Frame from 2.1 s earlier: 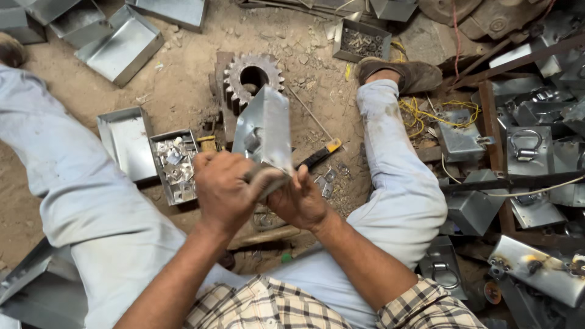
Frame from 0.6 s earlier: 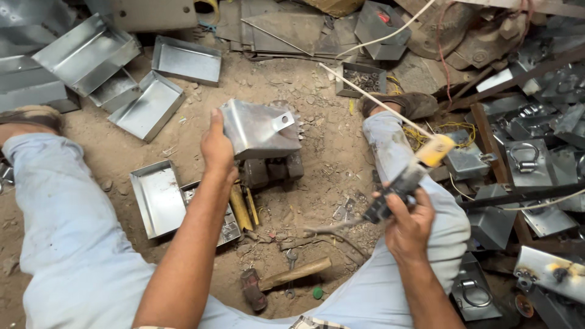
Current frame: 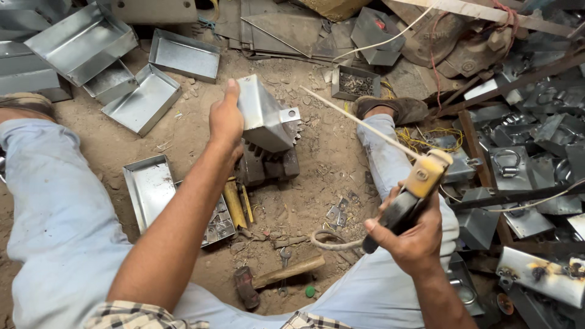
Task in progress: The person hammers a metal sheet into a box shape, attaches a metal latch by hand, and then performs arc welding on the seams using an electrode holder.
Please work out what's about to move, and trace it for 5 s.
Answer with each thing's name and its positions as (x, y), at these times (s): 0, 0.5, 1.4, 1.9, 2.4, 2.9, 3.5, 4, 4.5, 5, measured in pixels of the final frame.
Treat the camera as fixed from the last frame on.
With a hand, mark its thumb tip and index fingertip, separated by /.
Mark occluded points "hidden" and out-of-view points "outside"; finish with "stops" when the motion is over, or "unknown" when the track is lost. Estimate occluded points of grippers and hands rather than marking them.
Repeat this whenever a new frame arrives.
galvanized metal box with latch tab: (263, 114) (262, 114) (262, 113) (262, 113) (259, 111) (261, 105) (259, 113) (255, 114) (252, 116) (241, 132)
yellow and black electrode holder with rod: (411, 196) (376, 202) (360, 200) (369, 205) (361, 203) (363, 203) (366, 210) (365, 209) (395, 200) (385, 199)
left hand: (230, 82)/(251, 97) (224, 86)/(248, 103) (222, 87)/(245, 107) (224, 86)/(243, 112) (222, 87)/(242, 110) (224, 89)/(242, 113) (221, 86)/(242, 112) (224, 90)/(242, 111) (212, 91)/(235, 113) (187, 124)/(209, 123)
right hand: (370, 225)/(402, 187) (343, 217)/(370, 188) (336, 215)/(358, 188) (340, 217)/(366, 188) (333, 217)/(356, 187) (337, 217)/(358, 193) (337, 223)/(361, 195) (337, 224)/(360, 189) (361, 212)/(385, 190) (355, 211)/(374, 193)

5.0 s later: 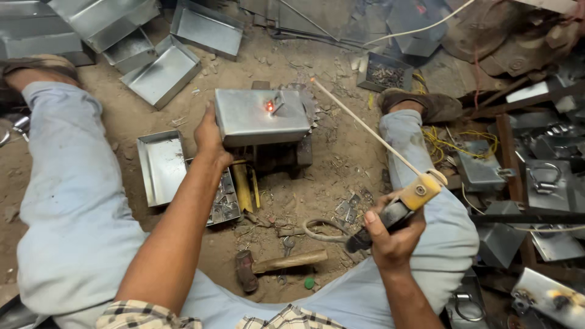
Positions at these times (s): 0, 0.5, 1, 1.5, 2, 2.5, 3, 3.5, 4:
galvanized metal box with latch tab: (262, 116) (245, 128) (242, 124) (245, 130) (243, 128) (257, 123) (275, 113) stops
yellow and black electrode holder with rod: (402, 207) (356, 206) (351, 207) (350, 208) (349, 206) (382, 205) (374, 207) (369, 206) (369, 206)
left hand: (209, 102)/(232, 103) (212, 130)/(226, 131) (210, 136)/(229, 133) (213, 135)/(226, 133) (208, 136)/(225, 127) (213, 126)/(230, 119) (226, 126)/(241, 124) (225, 129)/(242, 123) (229, 124)/(242, 122)
right hand: (369, 214)/(392, 198) (334, 217)/(343, 200) (327, 217)/(341, 202) (327, 220)/(340, 202) (326, 219)/(339, 202) (355, 214)/(377, 195) (345, 214)/(364, 200) (341, 215)/(360, 202) (339, 215)/(362, 198)

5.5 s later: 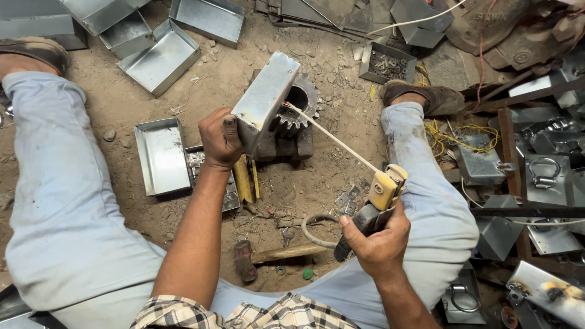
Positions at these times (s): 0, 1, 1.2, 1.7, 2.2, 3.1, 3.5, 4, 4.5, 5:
galvanized metal box with latch tab: (266, 99) (264, 98) (262, 98) (262, 98) (253, 99) (265, 99) stops
yellow and black electrode holder with rod: (377, 207) (387, 211) (393, 210) (389, 211) (385, 207) (367, 213) (363, 213) stops
left hand: (231, 115)/(236, 129) (231, 114)/(233, 129) (232, 115)/(232, 128) (225, 115)/(235, 125) (210, 115)/(229, 123) (226, 122)/(239, 132) (224, 123)/(237, 136) (223, 123)/(237, 132) (225, 121)/(240, 128) (226, 117)/(241, 132)
right hand: (343, 218)/(368, 203) (350, 218)/(374, 197) (364, 214)/(391, 198) (358, 217)/(381, 202) (357, 210)/(380, 198) (338, 222)/(359, 204) (335, 223)/(355, 207) (339, 224)/(360, 204) (337, 222)/(358, 205) (331, 224)/(354, 208)

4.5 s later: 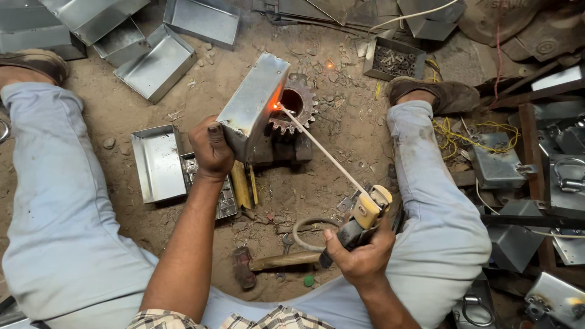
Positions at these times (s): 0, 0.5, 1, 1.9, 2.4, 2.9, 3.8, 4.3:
galvanized metal box with latch tab: (254, 102) (252, 103) (254, 102) (261, 104) (269, 92) (278, 94) stops
yellow and black electrode holder with rod: (360, 224) (357, 223) (389, 218) (391, 220) (388, 216) (381, 213) (370, 191) (368, 193)
left hand: (213, 126)/(232, 132) (214, 122)/(233, 137) (215, 123)/(231, 125) (199, 100)/(232, 109) (221, 74)/(237, 85) (232, 83)/(247, 88) (342, 235)/(339, 207) (339, 235)/(338, 208)
right hand: (330, 231)/(353, 214) (325, 233)/(349, 216) (359, 220)/(386, 208) (360, 220)/(385, 209) (358, 215)/(381, 204) (353, 214)/(376, 203) (342, 194)/(365, 184) (340, 195)/(364, 184)

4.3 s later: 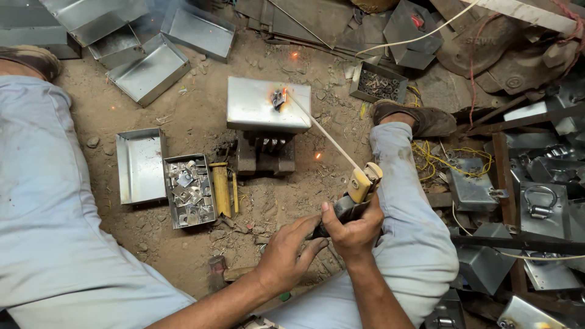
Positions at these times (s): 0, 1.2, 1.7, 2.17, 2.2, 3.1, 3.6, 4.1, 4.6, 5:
yellow and black electrode holder with rod: (352, 202) (370, 202) (366, 203) (364, 202) (364, 202) (364, 199) (367, 197) (366, 197) (371, 198) (370, 199)
small metal latch tab with hole: hidden hidden hidden hidden hidden hidden (198, 168) (198, 175) (221, 154) (253, 129)
left hand: (323, 243)/(323, 216) (221, 244)/(221, 230) (200, 208)/(191, 188) (190, 211)/(193, 203) (189, 212)/(193, 206) (207, 189)/(203, 188) (185, 159)/(196, 162) (209, 180)/(207, 176) (221, 159)/(219, 156) (253, 136)/(246, 133)
right hand: (325, 204)/(349, 193) (346, 202)/(369, 193) (341, 203)/(364, 193) (339, 203)/(361, 191) (339, 202)/(361, 191) (339, 201)/(362, 189) (343, 197)/(365, 185) (342, 198)/(363, 186) (346, 198)/(368, 187) (346, 200)/(368, 188)

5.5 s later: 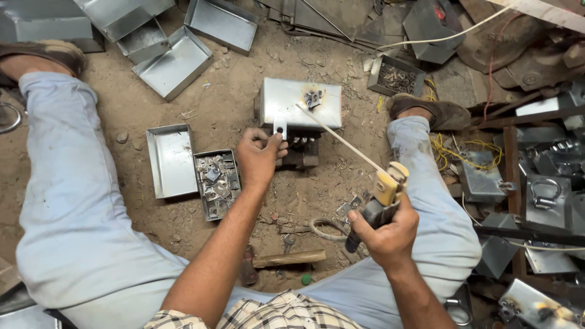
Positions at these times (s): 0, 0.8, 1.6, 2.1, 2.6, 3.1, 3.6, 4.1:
yellow and black electrode holder with rod: (380, 203) (364, 191) (368, 194) (362, 190) (365, 191) (367, 194) (368, 192) (363, 193)
right hand: (353, 211)/(376, 197) (335, 204)/(357, 177) (337, 205)/(359, 182) (335, 205)/(355, 185) (339, 204)/(360, 189) (339, 202)/(359, 183) stops

